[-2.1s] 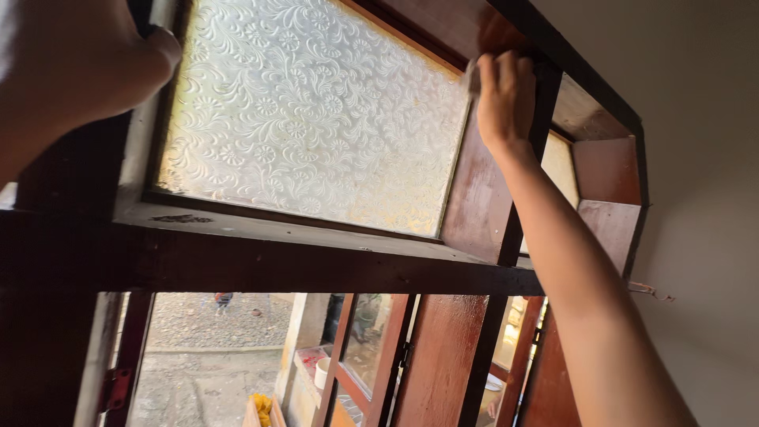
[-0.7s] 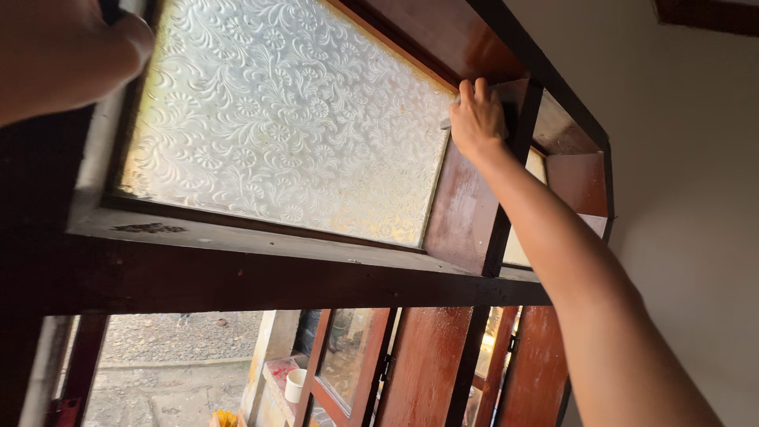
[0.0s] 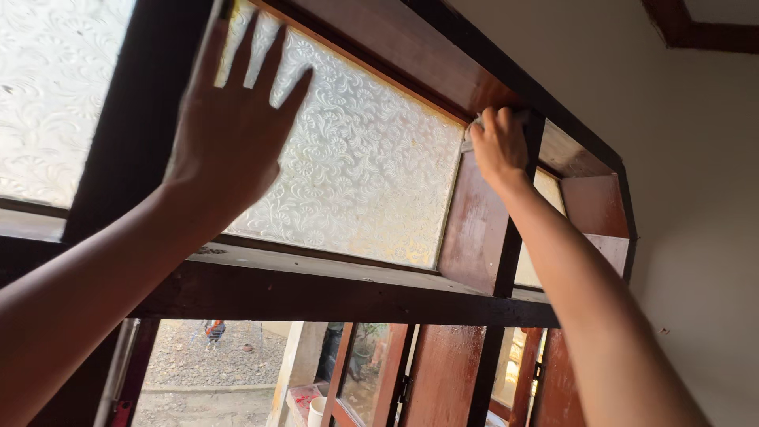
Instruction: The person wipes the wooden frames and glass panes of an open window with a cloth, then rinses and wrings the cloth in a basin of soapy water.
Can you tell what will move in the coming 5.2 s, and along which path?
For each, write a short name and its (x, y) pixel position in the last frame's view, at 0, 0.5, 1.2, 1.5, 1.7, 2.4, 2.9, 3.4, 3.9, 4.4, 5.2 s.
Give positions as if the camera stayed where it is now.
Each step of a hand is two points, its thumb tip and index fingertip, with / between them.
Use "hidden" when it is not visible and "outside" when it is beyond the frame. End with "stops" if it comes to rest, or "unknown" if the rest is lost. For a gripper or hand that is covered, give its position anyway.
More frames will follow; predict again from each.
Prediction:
grey cleaning cloth: (477, 130) (502, 167) (508, 145) (504, 148) (479, 156) (511, 146) (479, 162) (458, 273) (463, 234) (462, 284) (504, 293)
left hand: (251, 110)/(301, 59) (287, 149)/(290, 127) (275, 159)/(281, 132) (274, 161)/(276, 137) (284, 163)/(280, 141) (279, 165)/(263, 158) (286, 170)/(268, 165) (290, 173)/(274, 153) (284, 161)/(276, 149) (273, 166)/(286, 143) (285, 167)/(284, 154)
right hand: (475, 135)/(481, 126) (468, 160)/(473, 154) (471, 137)/(479, 122) (473, 139)/(481, 132) (479, 153)/(486, 147) (485, 146)/(490, 135) (484, 173)/(479, 177) (464, 270)/(445, 276) (476, 231)/(468, 234) (471, 271)/(451, 277) (516, 284)/(486, 294)

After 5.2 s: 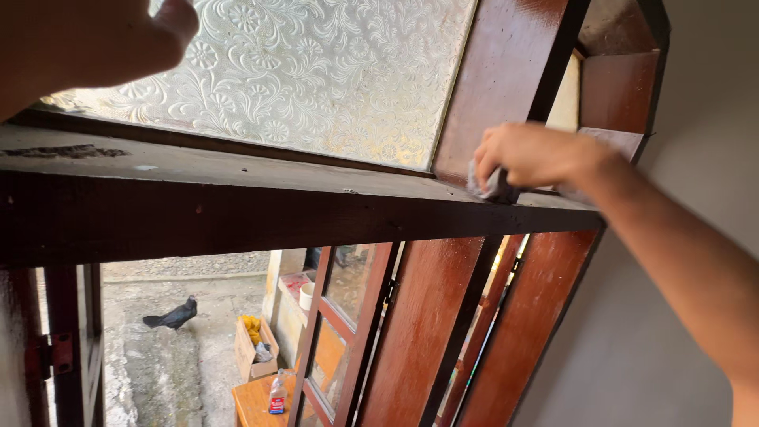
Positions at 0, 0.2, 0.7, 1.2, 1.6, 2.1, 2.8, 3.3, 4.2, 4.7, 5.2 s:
grey cleaning cloth: (491, 183) (450, 144) (443, 146) (363, 168) (377, 164) (107, 127) (49, 124) outside outside outside outside
left hand: (185, 18)/outside (186, 19)/(166, 15) (188, 23)/(152, 37) (6, 39)/outside outside outside outside outside outside outside unknown
right hand: (505, 172)/(471, 186) (462, 143)/(439, 143) (436, 139)/(413, 135) (369, 158)/(355, 156) (399, 163)/(375, 160) (114, 108)/(122, 100) (51, 101)/(23, 83) outside unknown

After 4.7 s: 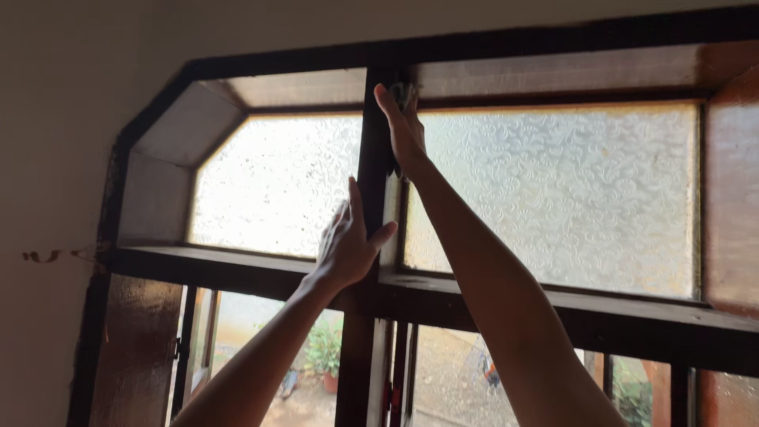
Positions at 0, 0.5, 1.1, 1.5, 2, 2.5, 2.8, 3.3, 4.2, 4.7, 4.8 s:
grey cleaning cloth: (402, 101) (390, 220) (372, 262) (416, 267) (382, 268) (417, 238) (432, 244) (422, 247) (426, 247) (436, 247) (409, 276)
left hand: (395, 225)/(346, 178) (338, 186)/(349, 174) (387, 202)/(344, 175) (377, 205)/(346, 177) (383, 211)/(352, 179) (391, 212)/(358, 178) (389, 216)/(357, 180) stops
right hand: (379, 97)/(415, 89) (364, 203)/(384, 198) (357, 281)/(386, 265) (414, 262)/(421, 269) (365, 287)/(392, 276) (419, 237)/(418, 227) (428, 247)/(427, 239) (418, 253)/(429, 258) (424, 258)/(418, 264) (454, 259)/(439, 255) (439, 271)/(419, 265)

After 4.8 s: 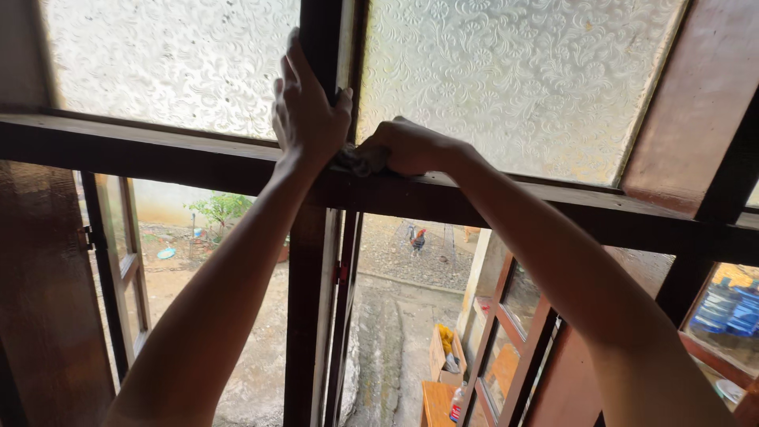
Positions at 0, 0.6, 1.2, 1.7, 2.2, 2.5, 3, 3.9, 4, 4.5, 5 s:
grey cleaning cloth: (368, 159) (428, 138) (512, 119) (621, 185) (556, 179) (695, 143) (698, 137) (626, 195) (565, 185) (575, 191) (556, 185)
left hand: (344, 89)/(289, 23) (348, 92)/(297, 30) (347, 94)/(297, 42) (347, 97)/(300, 43) (349, 99)/(303, 38) (337, 101)/(302, 54) (338, 104)/(314, 67) (344, 103)/(325, 79) (346, 101)/(325, 77) (345, 109)/(302, 50) (349, 105)/(315, 50)
right hand: (400, 154)/(378, 146) (433, 143)/(419, 132) (516, 108)/(507, 104) (607, 176)/(580, 184) (580, 178)/(552, 180) (706, 148)/(679, 141) (714, 103)/(689, 124) (624, 185)/(639, 213) (567, 178)/(591, 207) (583, 182)/(600, 208) (562, 183)/(571, 199)

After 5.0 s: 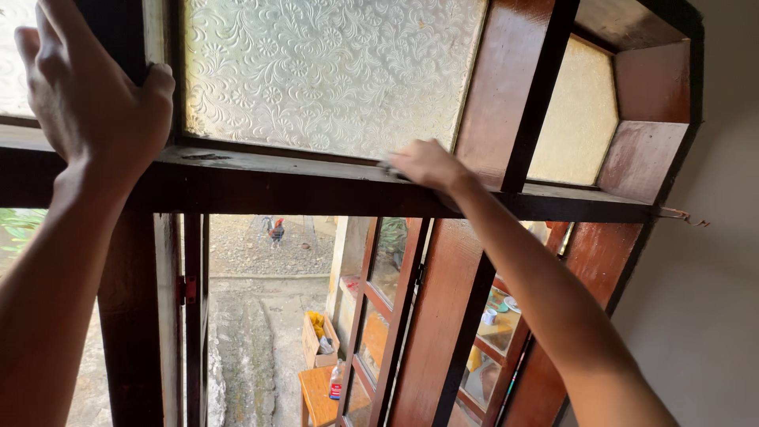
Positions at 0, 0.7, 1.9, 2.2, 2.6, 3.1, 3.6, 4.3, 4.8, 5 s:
grey cleaning cloth: (395, 170) (236, 154) (492, 142) (454, 169) (466, 137) (548, 192) (463, 176) (428, 171) (354, 120) (339, 161)
left hand: (138, 83)/outside (155, 82)/outside (164, 76)/(122, 54) (164, 72)/(151, 107) (171, 73)/(167, 111) (158, 66)/(155, 118) (158, 67)/(156, 110) (143, 76)/(97, 53) (146, 81)/outside (144, 82)/outside
right hand: (399, 167)/(408, 181) (251, 147)/(264, 168) (505, 149)/(501, 158) (458, 176)/(453, 175) (480, 145)/(470, 150) (536, 167)/(536, 173) (463, 177)/(462, 173) (426, 168)/(422, 167) (362, 103)/(345, 100) (340, 150)/(344, 161)

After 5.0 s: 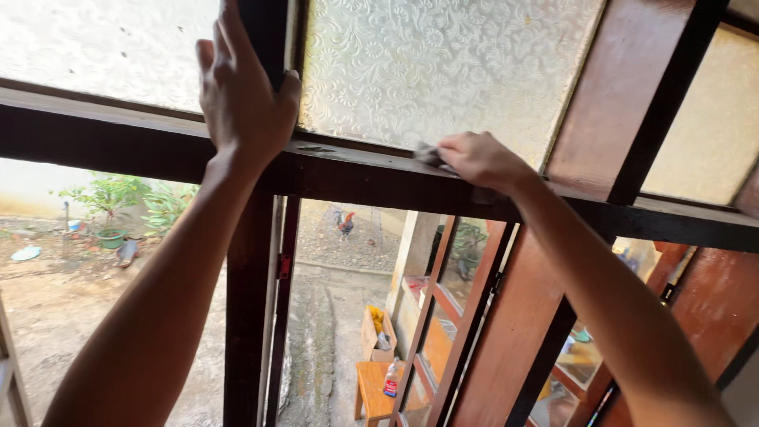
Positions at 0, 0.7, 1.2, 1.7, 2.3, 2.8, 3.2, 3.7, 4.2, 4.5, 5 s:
grey cleaning cloth: (434, 157) (332, 127) (298, 125) (258, 133) (465, 155) (429, 163) (592, 188) (615, 194) (632, 196) (533, 171) (513, 182)
left hand: (287, 77)/outside (240, 82)/(208, 27) (218, 95)/(208, 38) (188, 110)/(177, 51) (273, 173)/(227, 91) (298, 164)/(234, 88) (287, 175)/(257, 112) (276, 169)/(277, 159) (263, 165)/(256, 177) (286, 171)/(279, 165) (283, 178)/(257, 130)
right hand: (438, 146)/(439, 156) (327, 127)/(322, 130) (310, 109)/(307, 113) (257, 145)/(239, 132) (447, 183)/(461, 145) (431, 183)/(413, 152) (583, 197)/(592, 169) (576, 216)/(620, 189) (601, 218)/(631, 184) (529, 216)/(541, 179) (519, 204)/(504, 184)

